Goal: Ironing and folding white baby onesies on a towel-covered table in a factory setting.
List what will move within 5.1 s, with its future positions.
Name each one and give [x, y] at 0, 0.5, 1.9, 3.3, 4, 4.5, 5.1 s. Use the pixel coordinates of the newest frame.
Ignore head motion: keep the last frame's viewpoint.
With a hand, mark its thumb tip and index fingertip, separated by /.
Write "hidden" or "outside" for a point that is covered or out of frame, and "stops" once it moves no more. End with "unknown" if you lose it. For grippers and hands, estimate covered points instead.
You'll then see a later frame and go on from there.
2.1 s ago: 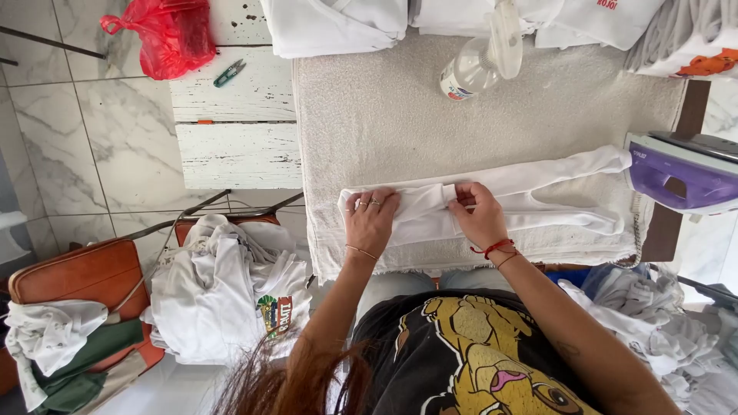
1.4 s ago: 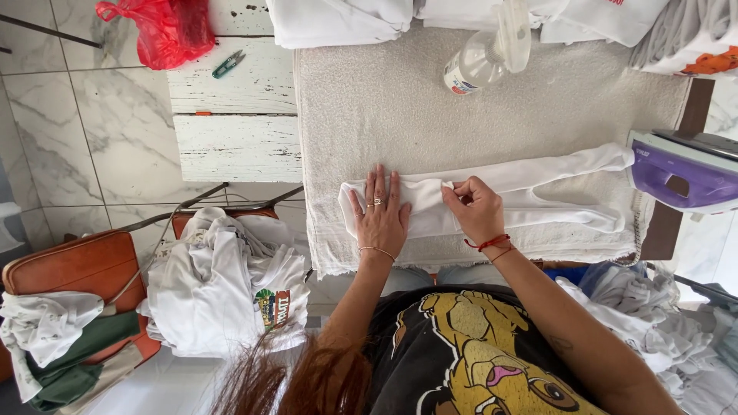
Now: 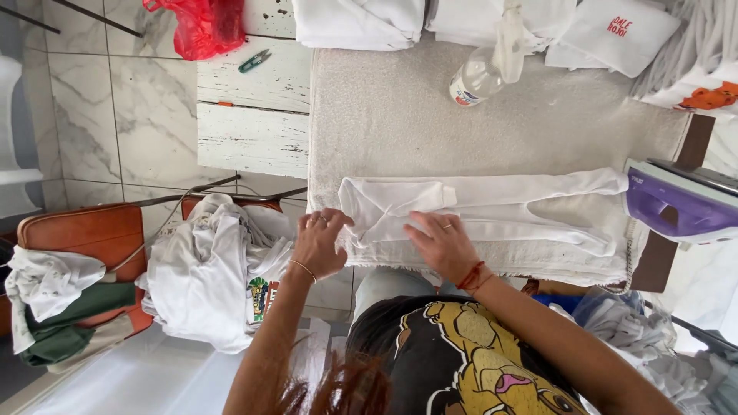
white onesie with red lettering and orange bear: [473, 211] [467, 213] [447, 208] [415, 216] [471, 208] [481, 212] [473, 220]
left hand: [344, 250]/[353, 223] [356, 237]/[346, 241] [515, 207]/[529, 197] [373, 210]/[340, 208] [506, 241]/[494, 190] [467, 191]/[458, 186] [451, 210]/[441, 218]
right hand: [411, 235]/[403, 225] [367, 240]/[371, 228] [532, 238]/[548, 237] [418, 233]/[430, 226] [527, 207]/[511, 206] [510, 232]/[496, 258] [496, 207]/[503, 210]

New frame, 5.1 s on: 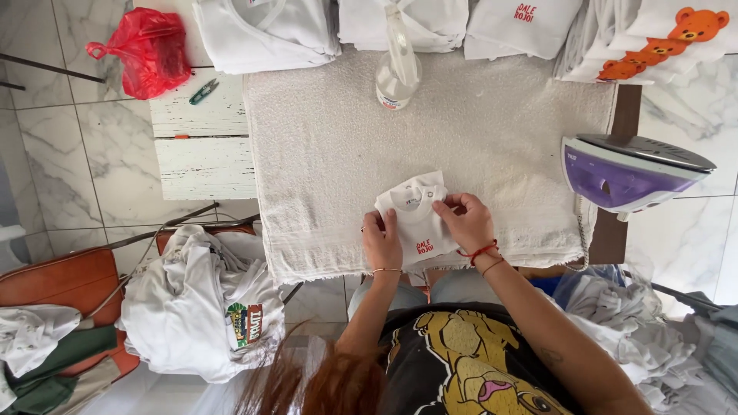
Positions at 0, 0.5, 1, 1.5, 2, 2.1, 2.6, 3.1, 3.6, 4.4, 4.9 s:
white onesie with red lettering and orange bear: [415, 218] [411, 209] [414, 206] [411, 218] [418, 215] [417, 215] [456, 210] outside outside outside outside
stack of folded bear-print onesies: [657, 32] [657, 32] [657, 32] [657, 32] [657, 32] [657, 32] [657, 32] [657, 32] [657, 32] outside outside
left hand: [392, 211]/[386, 220] [381, 202]/[377, 199] [399, 215]/[402, 184] [371, 221]/[360, 200] [407, 249]/[399, 252] [402, 244]/[396, 248] [456, 202]/[441, 208] outside outside [516, 49]/[493, 57] [574, 72]/[558, 67]
right hand: [434, 202]/[444, 204] [438, 182]/[450, 186] [427, 202]/[422, 183] [432, 202]/[436, 170] [448, 202]/[455, 208] [437, 203]/[449, 208] [483, 185]/[478, 199] outside outside [655, 74]/outside [645, 58]/outside

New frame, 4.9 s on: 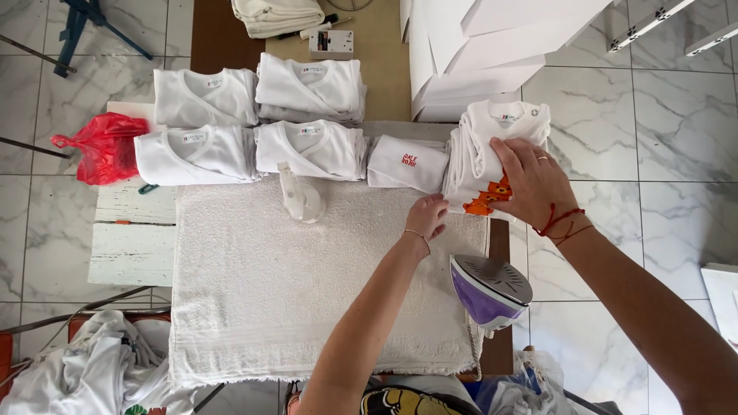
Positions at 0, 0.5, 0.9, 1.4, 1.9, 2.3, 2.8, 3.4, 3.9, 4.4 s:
white onesie with red lettering and orange bear: [507, 138] [516, 137] [514, 137] [517, 132] [454, 136] [407, 137] hidden hidden hidden [397, 175]
stack of folded bear-print onesies: [492, 156] [500, 155] [498, 157] [501, 150] [437, 169] [403, 154] hidden hidden hidden [392, 184]
small pile of folded white cloths with red lettering: [407, 164] [408, 167] [413, 159] [281, 283] [239, 231] stops
left hand: [450, 203]/[443, 197] [406, 178]/[395, 185] [412, 149]/[397, 167] [272, 275]/[253, 271] [229, 252]/[192, 260] [211, 347]/[178, 333] outside outside outside outside
right hand: [485, 204]/[493, 141] [499, 201]/[509, 145] [496, 202]/[509, 147] [502, 194]/[517, 140] [447, 175]/[468, 141] [396, 188]/[384, 155] [309, 270]/[302, 252] [166, 387]/[161, 372] outside outside

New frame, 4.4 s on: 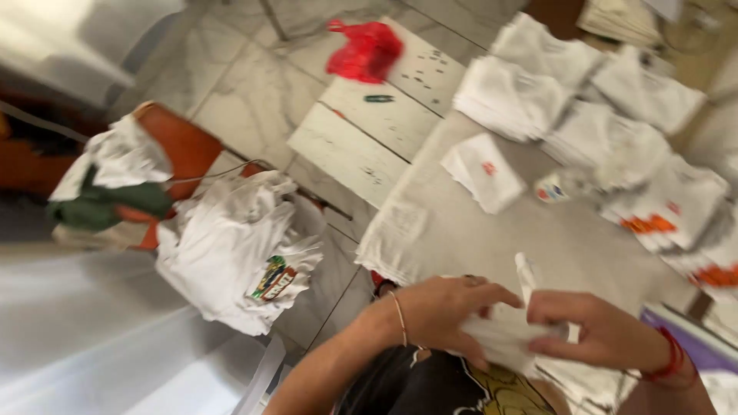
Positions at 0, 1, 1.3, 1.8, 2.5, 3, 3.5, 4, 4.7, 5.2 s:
white long-sleeved baby onesie: [519, 340] [586, 411] [521, 280] [505, 278] [518, 286] [497, 285] [502, 270] stops
purple and white steam iron: [692, 340] [692, 340] [692, 340] [692, 340] [706, 359] [550, 282] [514, 305] [491, 307] [470, 299] [471, 299]
left hand: [480, 368]/[517, 306] [468, 309]/[462, 288] [454, 200]/[446, 204] [434, 301]/[427, 288] [401, 264]/[388, 261] [437, 208]/[420, 208] [391, 250]/[372, 255] [393, 270]/[378, 271] [394, 271]/[385, 275] [395, 283]/[396, 260]
right hand: [528, 346]/[544, 341] outside [627, 267]/[632, 256] [558, 344]/[566, 356] [685, 363]/[698, 368] [544, 280]/[572, 289] [507, 330]/[524, 314] [484, 330]/[509, 318] [464, 323]/[491, 313] [466, 319]/[493, 310]

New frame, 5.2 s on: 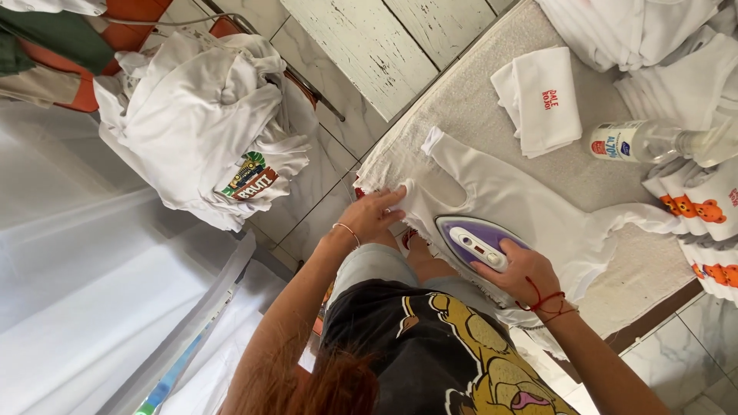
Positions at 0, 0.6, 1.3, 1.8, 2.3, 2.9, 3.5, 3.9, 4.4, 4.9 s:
white long-sleeved baby onesie: [519, 219] [518, 220] [518, 224] [504, 218] [504, 225] [507, 223] [530, 233] [530, 233] [526, 232] [538, 224]
purple and white steam iron: [482, 246] [465, 237] [533, 224] [544, 210] [487, 147] [593, 279] [698, 340] [656, 343] stops
left hand: [403, 215]/[408, 189] [372, 204]/[390, 179] [450, 147]/[436, 143] [432, 141]/[428, 113] [422, 137]/[431, 116] [420, 136]/[427, 118] [374, 184]/[361, 167] [415, 214]/[400, 216] [423, 215]/[405, 215] [400, 189]/[417, 206]
right hand: [474, 267]/[505, 263] [448, 256]/[478, 254] [519, 242]/[552, 239] [529, 214]/[558, 224] [471, 167]/[502, 161] [586, 268]/[594, 292] [647, 349]/[679, 352] [601, 326]/[632, 345] [520, 310]/[527, 319] [572, 277]/[570, 279]

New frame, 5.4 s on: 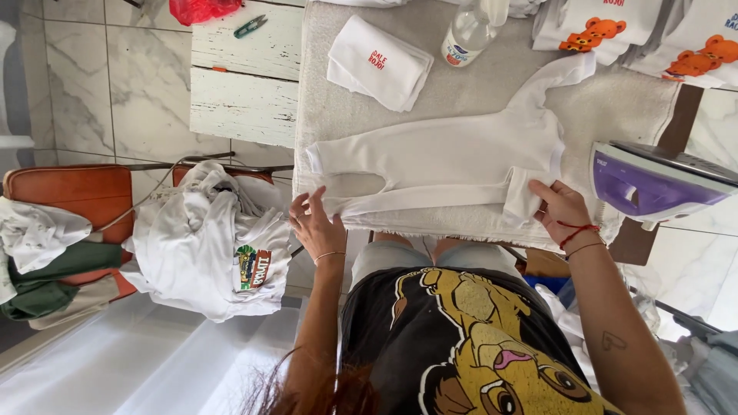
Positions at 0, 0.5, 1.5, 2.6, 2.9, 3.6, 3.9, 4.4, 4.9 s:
white long-sleeved baby onesie: [450, 159] [450, 162] [454, 159] [461, 164] [456, 164] [454, 160] [449, 176] [444, 180] [452, 172]
left hand: [338, 219]/[324, 189] [338, 223]/[336, 224] [346, 198]/[335, 202] [481, 199]/[463, 187] [509, 218]/[518, 183] [350, 154]/[344, 151] [347, 168]/[350, 173] [520, 130]/[511, 139] [394, 127]/[389, 126]
right hand: [531, 181]/[535, 181] [561, 231]/[565, 238] [552, 184]/[553, 188] [547, 187]/[547, 206] [511, 193]/[517, 197] [549, 108]/[561, 102] [547, 167]/[558, 161] [542, 163]/[551, 158] [544, 162]/[551, 153]

